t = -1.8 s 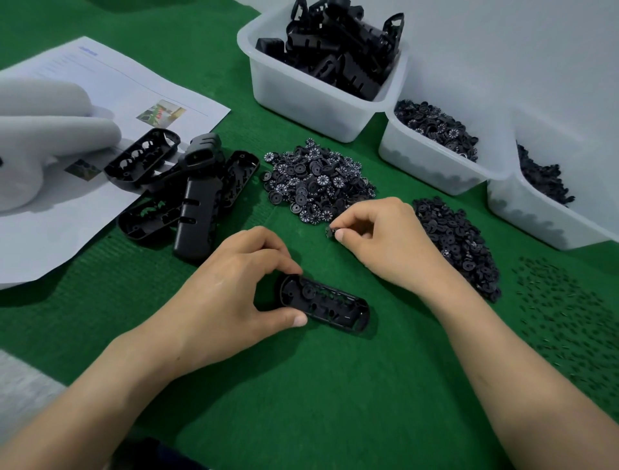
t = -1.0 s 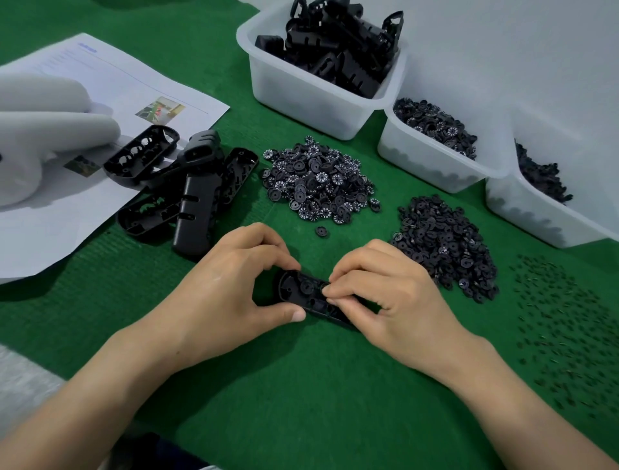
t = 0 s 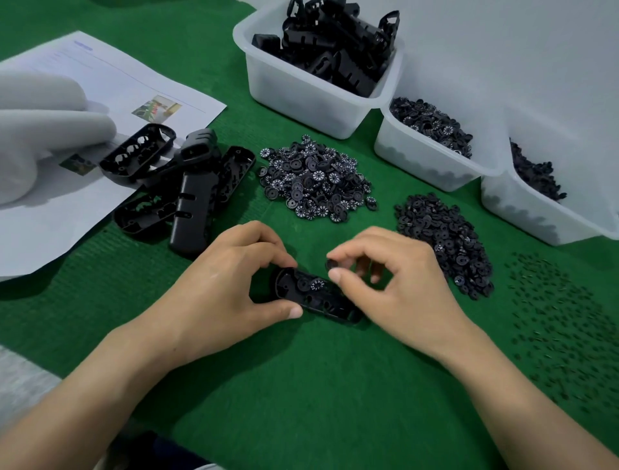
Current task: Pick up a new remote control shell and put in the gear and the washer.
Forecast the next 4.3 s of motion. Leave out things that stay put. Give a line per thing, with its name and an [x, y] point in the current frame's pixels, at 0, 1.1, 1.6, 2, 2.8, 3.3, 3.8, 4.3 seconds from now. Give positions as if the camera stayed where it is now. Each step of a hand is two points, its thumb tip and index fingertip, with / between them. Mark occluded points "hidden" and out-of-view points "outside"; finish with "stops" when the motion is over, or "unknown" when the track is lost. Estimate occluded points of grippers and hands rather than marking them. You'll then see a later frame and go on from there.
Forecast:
black plastic remote shell: [318, 296] [318, 296] [319, 296] [316, 296] [319, 296] [318, 296] [333, 300] [438, 354]
black gear with white markings: [332, 265] [327, 249] [333, 247] [322, 288] [322, 290] [321, 291] [336, 295] [446, 349]
black gear with white markings: hidden hidden hidden hidden [351, 255] [336, 293] [351, 299] [456, 355]
left hand: [309, 313]/[304, 269] [310, 313]/[302, 271] [310, 313]/[302, 269] [311, 315]/[302, 272] [309, 315]/[302, 270] [311, 314]/[302, 272] [328, 321]/[315, 274] [432, 377]/[419, 327]
right hand: [334, 270]/[329, 263] [330, 261]/[330, 258] [325, 253]/[323, 247] [320, 294]/[316, 284] [346, 259]/[344, 249] [341, 297]/[334, 286] [445, 259]/[431, 250] [432, 300]/[435, 293]

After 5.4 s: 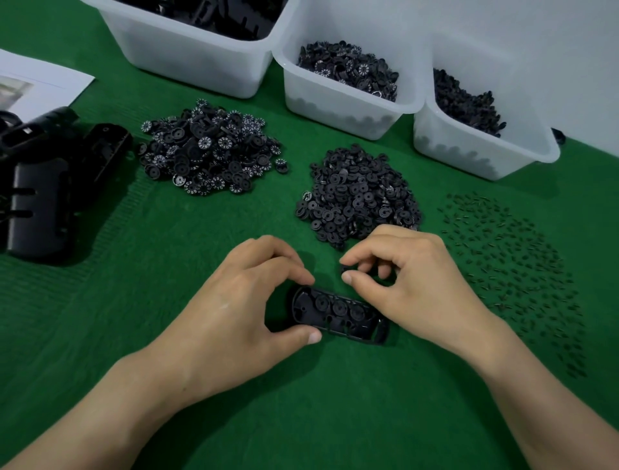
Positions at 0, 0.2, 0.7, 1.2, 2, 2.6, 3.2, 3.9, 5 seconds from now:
black plastic remote shell: [339, 315] [330, 315] [338, 315] [338, 314] [333, 307] [335, 308] [334, 308] [336, 311] [548, 415]
black round washer: [348, 268] [323, 299] [323, 304] [321, 302] [320, 298] [319, 298] [320, 298] [320, 300] [530, 399]
black round washer: hidden hidden hidden [334, 250] [339, 299] [336, 302] [337, 302] [338, 304] [549, 407]
black round washer: hidden hidden hidden hidden hidden [326, 239] [356, 303] [355, 309] [568, 415]
left hand: [327, 340]/[321, 287] [325, 337]/[319, 290] [325, 339]/[316, 291] [325, 337]/[316, 290] [323, 332]/[314, 288] [322, 330]/[313, 285] [322, 331]/[313, 286] [323, 334]/[316, 288] [557, 449]/[508, 378]
right hand: [342, 274]/[337, 268] [327, 302]/[318, 292] [336, 270]/[331, 253] [330, 256]/[336, 245] [345, 301]/[339, 291] [315, 237]/[329, 231] [355, 310]/[348, 299] [385, 294]/[364, 294] [521, 341]/[516, 341]

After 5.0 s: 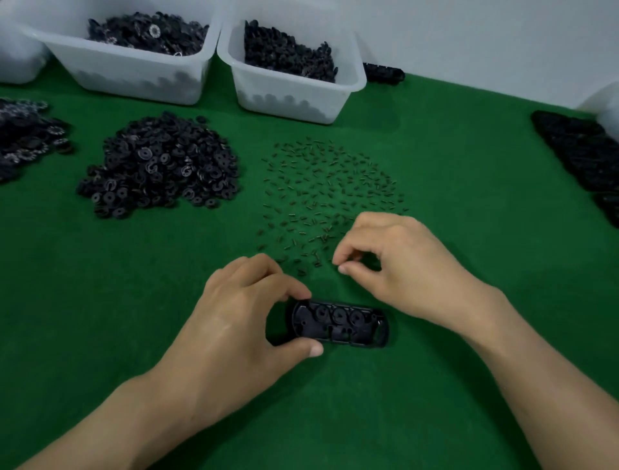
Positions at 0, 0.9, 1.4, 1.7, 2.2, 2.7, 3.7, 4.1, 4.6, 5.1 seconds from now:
black plastic remote shell: [339, 324] [325, 324] [325, 325] [338, 323] stops
tiny metal spring: [338, 266] [321, 310] [320, 311] hidden hidden hidden hidden hidden hidden hidden
tiny metal spring: hidden hidden hidden hidden [338, 254] [346, 292] [343, 309] hidden hidden hidden
tiny metal spring: hidden hidden hidden hidden hidden hidden hidden [367, 262] [364, 291] [355, 315]
right hand: [336, 264]/[331, 266] [324, 309]/[323, 313] [323, 313]/[321, 315] [336, 294]/[329, 290] [340, 252]/[329, 250] [349, 294]/[346, 299] [348, 311]/[343, 313] [370, 265]/[360, 259] [363, 296]/[365, 300] [356, 315]/[352, 315]

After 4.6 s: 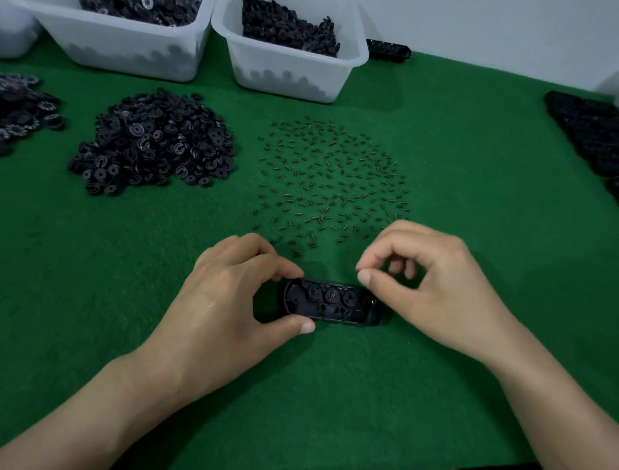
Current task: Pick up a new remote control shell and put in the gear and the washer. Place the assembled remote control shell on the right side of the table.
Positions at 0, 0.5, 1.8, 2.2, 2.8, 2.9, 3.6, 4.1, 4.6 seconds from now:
black plastic remote shell: [332, 302] [332, 302] [337, 304] [407, 142] [392, 65] [391, 64] [394, 57] [394, 57] hidden
tiny metal spring: [359, 271] [349, 296] hidden hidden hidden hidden hidden hidden hidden
left hand: [328, 329]/[305, 283] [322, 327]/[305, 282] [327, 329]/[313, 272] [372, 157]/[380, 116] [386, 89]/[377, 56] [386, 88]/[376, 55] [360, 151]/[376, 132] outside outside
right hand: [358, 277]/[360, 281] [350, 296]/[346, 296] [359, 326]/[360, 320] [420, 167]/[420, 167] [405, 78]/[402, 82] [403, 77]/[400, 80] [366, 130]/[363, 131] [15, 151]/[34, 151] outside

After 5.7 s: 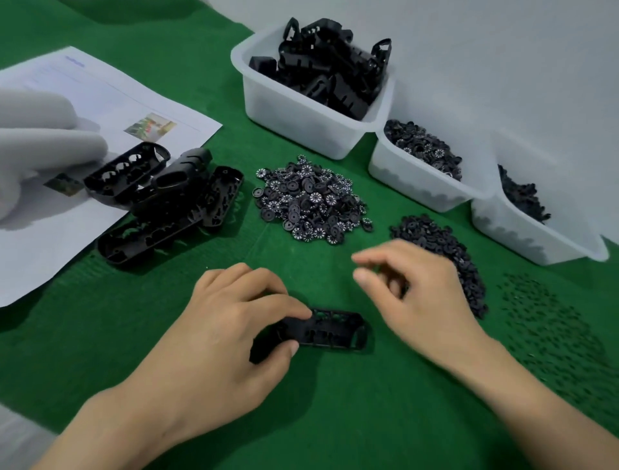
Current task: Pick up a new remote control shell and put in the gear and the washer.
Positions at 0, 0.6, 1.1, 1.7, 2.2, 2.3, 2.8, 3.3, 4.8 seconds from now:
black plastic remote shell: [317, 329] [321, 331] [324, 333] [325, 334] [317, 336] [316, 336] [325, 335] [327, 341] [327, 341]
black gear with white markings: hidden hidden [340, 277] [340, 294] [305, 325] stops
black gear with white markings: hidden [327, 288] [327, 288] [327, 288] [326, 291] [326, 291] [325, 294] [334, 300] [325, 332]
left hand: [302, 342]/[314, 319] [304, 356]/[304, 308] [311, 358]/[298, 311] stops
right hand: [349, 269]/[347, 261] [336, 292]/[323, 266] [337, 285]/[333, 275] [336, 299]/[332, 294] [307, 328]/[292, 321] [311, 325]/[294, 311] [327, 298]/[333, 297] [331, 307]/[325, 301] [321, 285]/[327, 284]

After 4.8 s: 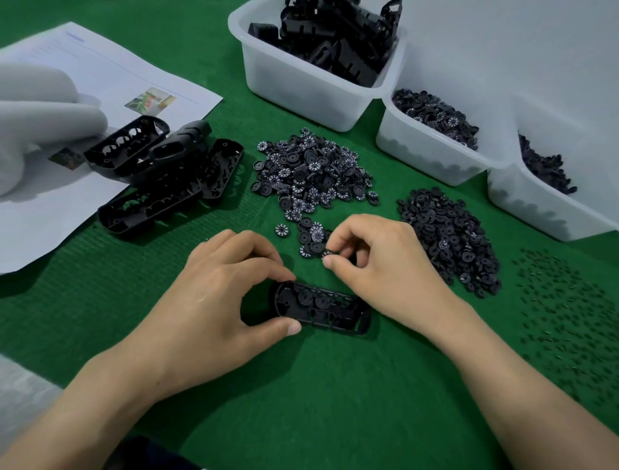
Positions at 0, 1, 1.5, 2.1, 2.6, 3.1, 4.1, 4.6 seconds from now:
black plastic remote shell: [321, 307] [321, 307] [322, 308] [397, 332] [442, 360] [430, 347] [413, 342] [426, 344]
black gear with white markings: [306, 298] [306, 298] [306, 299] [380, 321] [424, 347] [413, 334] hidden hidden
black gear with white markings: [323, 301] [323, 301] [323, 302] [398, 326] [444, 353] [433, 339] [429, 338] [427, 337]
black gear with white markings: [328, 255] [342, 302] [340, 305] [417, 333] [465, 360] [453, 346] [449, 345] [448, 344]
black round washer: hidden hidden hidden hidden [415, 273] [418, 293] [405, 329] [409, 331]
left hand: [308, 325]/[298, 285] [309, 327]/[296, 284] [307, 327]/[298, 284] [391, 352]/[375, 298] [435, 384]/[411, 336] [424, 367]/[398, 322] [423, 362]/[397, 321] [414, 362]/[395, 318]
right hand: [323, 258]/[329, 256] [345, 301]/[342, 293] [361, 294]/[340, 298] [451, 279]/[445, 273] [412, 275]/[409, 271] [415, 297]/[412, 291] [411, 339]/[404, 327] [401, 274]/[391, 267]

